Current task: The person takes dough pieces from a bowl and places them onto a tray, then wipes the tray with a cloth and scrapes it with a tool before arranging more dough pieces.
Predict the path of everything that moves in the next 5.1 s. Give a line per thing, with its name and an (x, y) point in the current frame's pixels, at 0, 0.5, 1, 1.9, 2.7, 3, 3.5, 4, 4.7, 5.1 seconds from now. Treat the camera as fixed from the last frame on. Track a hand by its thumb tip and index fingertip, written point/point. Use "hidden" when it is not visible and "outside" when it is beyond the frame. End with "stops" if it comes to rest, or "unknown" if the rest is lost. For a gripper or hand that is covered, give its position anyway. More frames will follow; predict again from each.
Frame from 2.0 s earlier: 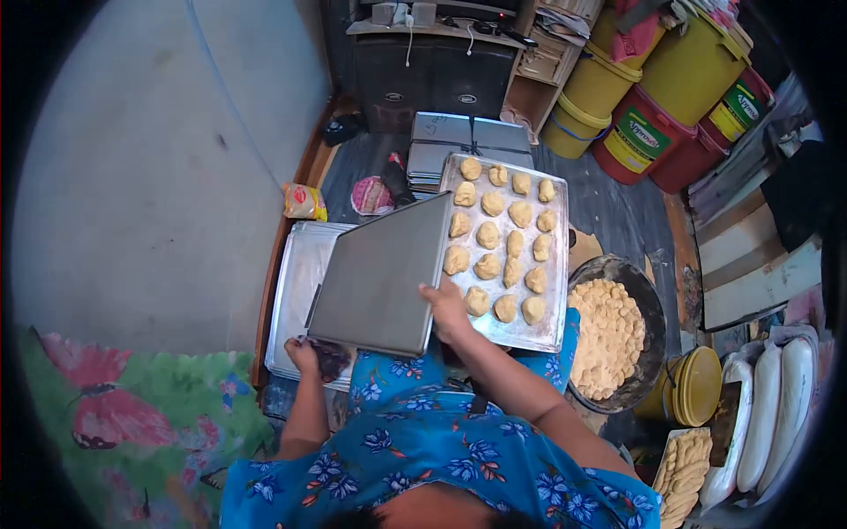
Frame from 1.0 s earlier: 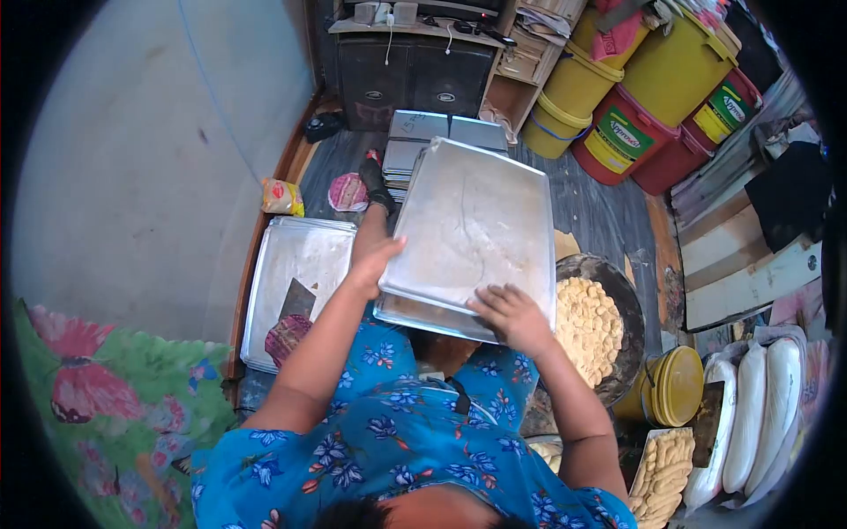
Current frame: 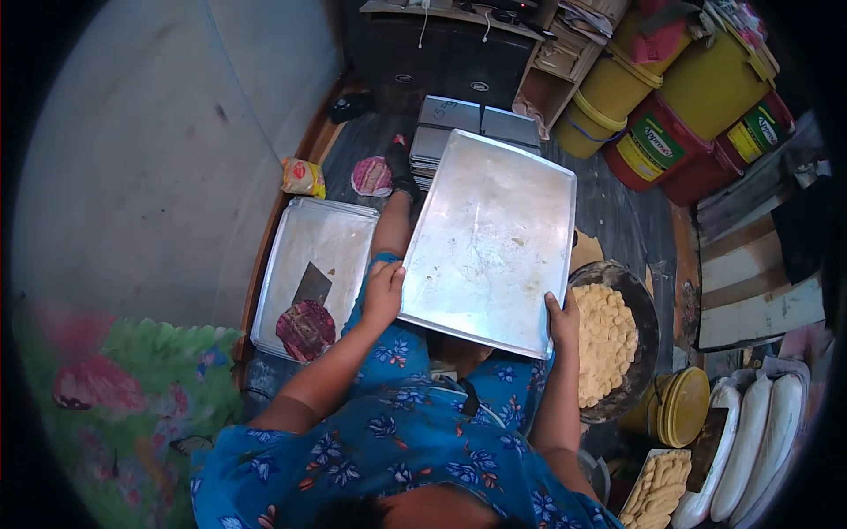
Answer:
empty metal baking tray: (491, 242) (494, 239) (491, 241) (496, 245) (497, 247) (509, 248) (501, 246) (494, 243) stops
dark flat scraper: (312, 284) (312, 284) (312, 284) (315, 283) (305, 257) (368, 243) (524, 311) (504, 309) (510, 244) (452, 309)
left hand: (400, 269)/(401, 264) (405, 272)/(406, 264) (346, 276)/(339, 267) (321, 301)/(290, 276) (300, 260)/(295, 266) (358, 247)/(359, 241) (484, 266)/(482, 226) (442, 254)/(423, 218) (437, 247)/(421, 216) (399, 228)/(418, 229)
right hand: (548, 294)/(556, 281) (549, 206)/(611, 186) (453, 234)/(481, 209) (455, 234)/(482, 208) (455, 234)/(483, 206) (445, 293)/(460, 235) (542, 339)/(543, 303) (507, 329)/(511, 295) (523, 254)/(520, 224) (452, 331)/(452, 292)

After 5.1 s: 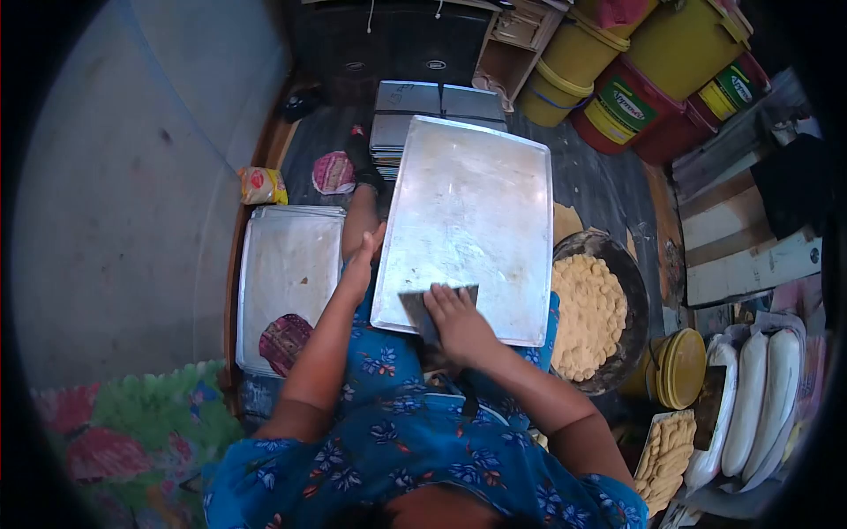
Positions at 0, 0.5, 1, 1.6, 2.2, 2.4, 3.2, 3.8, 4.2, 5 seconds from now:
dark flat scraper: (434, 307) (451, 150) (274, 286) (304, 296) stops
maroon patterned cloth: (285, 344) (287, 344) (286, 341) (256, 291) (379, 281) (458, 282) (433, 205) (451, 124) (533, 148) (478, 311)
left hand: (365, 232)/(386, 228) (300, 304)/(285, 297) (292, 353)/(276, 340) (259, 297)/(262, 284) (365, 276)/(376, 254) (397, 274)/(392, 255) (399, 277)/(379, 247) (395, 279)/(379, 260) (398, 277)/(382, 256) (381, 262)/(377, 243)
right hand: (437, 333)/(432, 293) (438, 162)/(442, 133) (279, 305)/(264, 273) (256, 322)/(265, 287) (378, 277)/(376, 231) (462, 282)/(461, 248) (418, 229)/(410, 200) (437, 138)/(438, 117) (522, 163)/(532, 141) (451, 335)/(469, 297)

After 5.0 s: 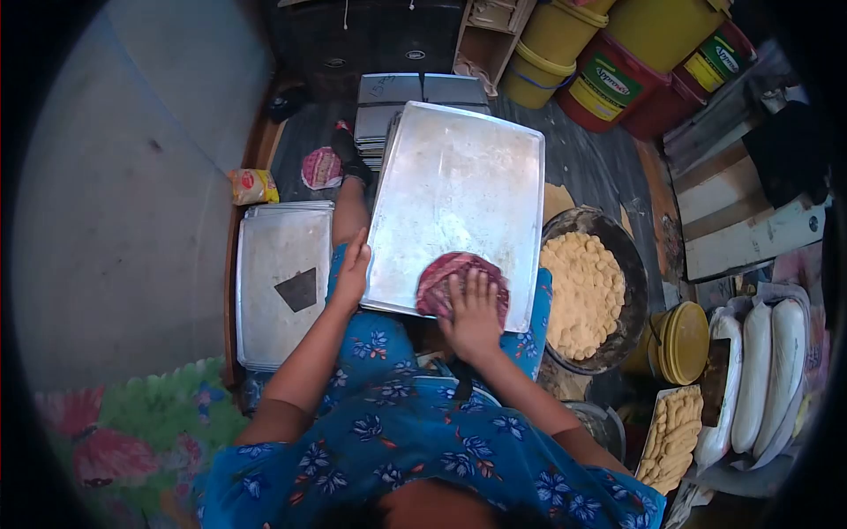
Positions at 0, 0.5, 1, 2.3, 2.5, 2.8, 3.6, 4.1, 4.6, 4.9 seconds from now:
empty metal baking tray: (458, 212) (455, 208) (446, 202) (452, 211) (452, 211) (453, 207) (450, 201) (440, 196) (449, 197) (453, 205)
maroon patterned cloth: (462, 288) (417, 234) (476, 157) (374, 335) (424, 268) (443, 257) (424, 281) (494, 145) (406, 206) (418, 274)
left hand: (366, 247)/(362, 230) (346, 253)/(352, 242) (394, 290)/(360, 247) (306, 271)/(317, 249) (311, 273)/(317, 254) (400, 295)/(363, 248) (404, 324)/(364, 255) (406, 319)/(364, 250) (405, 322)/(359, 255) (404, 319)/(350, 257)
right hand: (439, 315)/(454, 276) (438, 213)/(433, 200) (456, 163)/(472, 138) (379, 333)/(369, 308) (435, 253)/(447, 225) (419, 279)/(430, 229) (411, 285)/(397, 252) (486, 123)/(497, 114) (381, 209)/(377, 185) (375, 288)/(366, 262)

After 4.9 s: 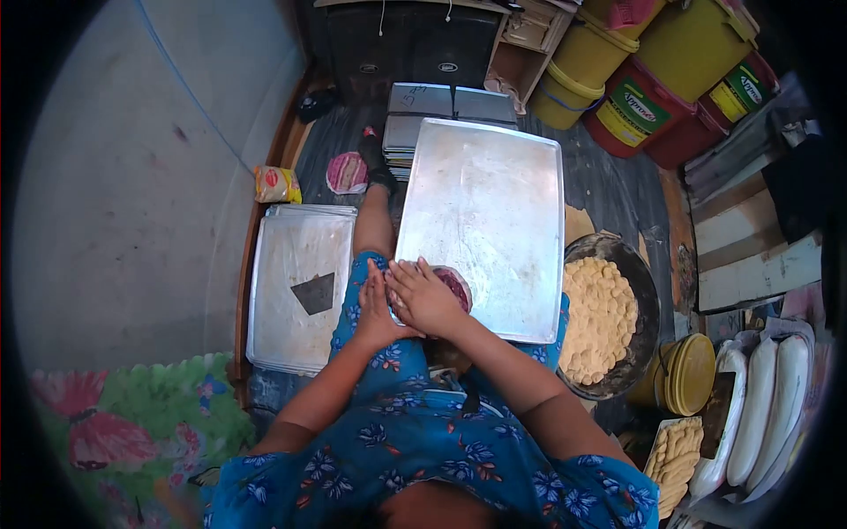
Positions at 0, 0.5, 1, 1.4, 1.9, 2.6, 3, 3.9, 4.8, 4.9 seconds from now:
empty metal baking tray: (482, 226) (485, 227) (485, 228) (483, 226) (476, 210) (474, 214) (482, 229) (483, 232) (478, 228) (476, 227)
maroon patterned cloth: (441, 291) (488, 333) (552, 339) (569, 293) (567, 171) (429, 204) (458, 313) hidden hidden hidden
left hand: (422, 334)/(374, 269) (424, 339)/(390, 271) (424, 337)/(392, 268) (425, 339)/(391, 267) (423, 336)/(392, 266) (421, 335)/(371, 271) (403, 346)/(368, 280) (384, 302)/(367, 262) (470, 151)/(463, 125) (468, 146)/(462, 119)
right hand: (396, 301)/(390, 275) (475, 354)/(464, 329) (544, 355)/(537, 331) (560, 297)/(555, 282) (552, 156)/(551, 150) (398, 216)/(390, 199) (461, 309)/(452, 302) (414, 293)/(408, 256) (471, 183)/(473, 156) (491, 155)/(496, 133)

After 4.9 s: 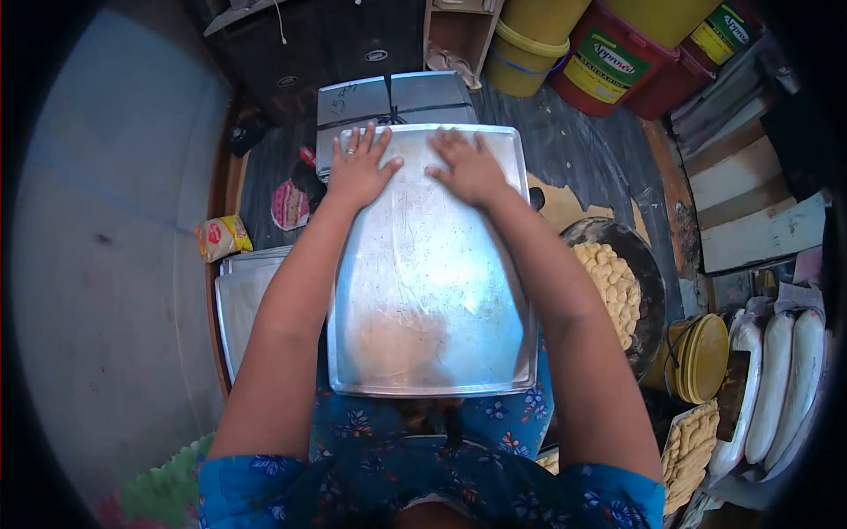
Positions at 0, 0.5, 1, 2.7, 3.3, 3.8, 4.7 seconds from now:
left hand: (398, 163)/(385, 129) (436, 246)/(417, 200) (389, 393)/(370, 350) (286, 426)/(281, 368) (270, 331)/(243, 305) (291, 314)/(287, 282) (252, 359)/(298, 310)
right hand: (429, 171)/(432, 136) (518, 214)/(547, 187) (445, 421)/(450, 383) (271, 345)/(263, 313) (325, 422)/(285, 387) (552, 115)/(574, 105) outside/(347, 463)

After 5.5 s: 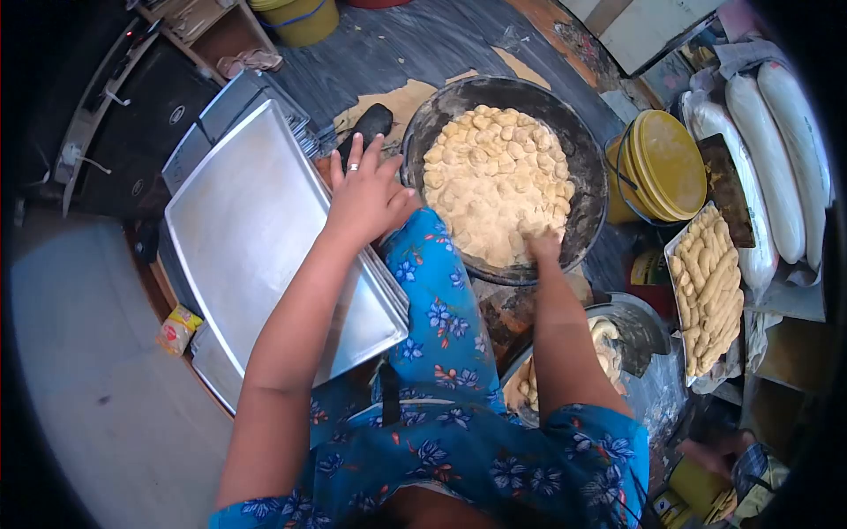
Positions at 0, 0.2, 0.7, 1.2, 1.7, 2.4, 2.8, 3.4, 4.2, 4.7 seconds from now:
left hand: (409, 195)/(400, 159) (426, 202)/(421, 168) (441, 221)/(438, 189) (442, 223)/(438, 196) (440, 226)/(436, 201) stops
right hand: (524, 234)/(550, 226) (483, 235)/(507, 227) (491, 234)/(511, 230) (484, 230)/(504, 227) (514, 219)/(537, 213) (512, 188)/(519, 179) (518, 188)/(528, 178) (488, 212)/(494, 195) (520, 203)/(525, 198) (498, 216)/(520, 220)

